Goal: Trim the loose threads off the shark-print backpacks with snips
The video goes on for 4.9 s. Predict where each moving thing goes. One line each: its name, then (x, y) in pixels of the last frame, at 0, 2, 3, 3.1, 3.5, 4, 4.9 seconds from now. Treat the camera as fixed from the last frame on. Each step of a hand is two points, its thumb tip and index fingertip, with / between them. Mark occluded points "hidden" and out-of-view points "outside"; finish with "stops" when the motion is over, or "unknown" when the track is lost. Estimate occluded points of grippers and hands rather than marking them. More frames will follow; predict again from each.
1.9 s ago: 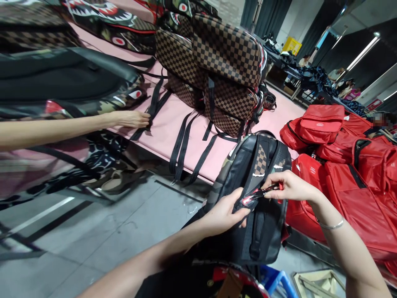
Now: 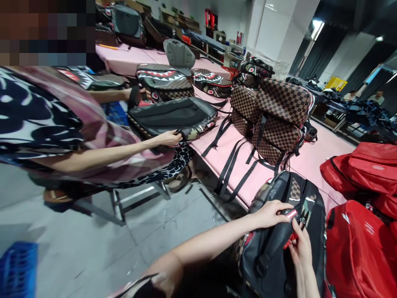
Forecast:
black backpack with checkered and camo straps: (285, 238) (288, 227) (288, 229) (287, 229) (287, 230) (286, 232) (286, 233)
red-handled thread snips: (297, 233) hidden (302, 198) (299, 197) (294, 197) (291, 200) (291, 213)
left hand: (290, 221)/(294, 210) (280, 214)/(281, 208) (280, 212)/(282, 207) (279, 211)/(282, 205) (279, 211)/(281, 206) (280, 214)/(281, 207) (234, 185)/(236, 177)

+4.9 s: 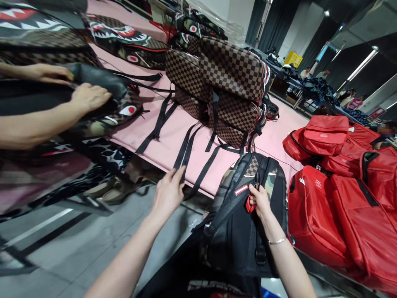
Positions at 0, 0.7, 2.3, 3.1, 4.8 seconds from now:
black backpack with checkered and camo straps: (249, 215) (247, 214) (255, 205) stops
red-handled thread snips: (254, 195) (253, 185) hidden (290, 249) (285, 220)
left hand: (184, 182)/(186, 172) (234, 201)/(236, 191) (256, 207)/(257, 203) (271, 232)/(263, 233) (251, 257)/(248, 253)

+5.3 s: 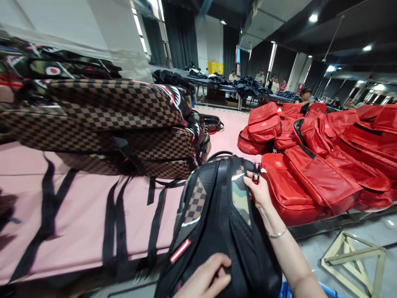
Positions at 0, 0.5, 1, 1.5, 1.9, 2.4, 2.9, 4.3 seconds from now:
black backpack with checkered and camo straps: (220, 232) (235, 239) (242, 241) (243, 237) (240, 238) (239, 243) (240, 244) (239, 240)
red-handled thread snips: (256, 175) (260, 223) (280, 201) (273, 194) (270, 192) (271, 197) (268, 198) (277, 191)
right hand: (243, 179)/(243, 174) (248, 224)/(247, 216) (270, 202)/(268, 191) (265, 193)/(263, 199) (261, 189)/(261, 194) (276, 199)/(273, 196) (271, 201)/(269, 198) (277, 193)/(277, 191)

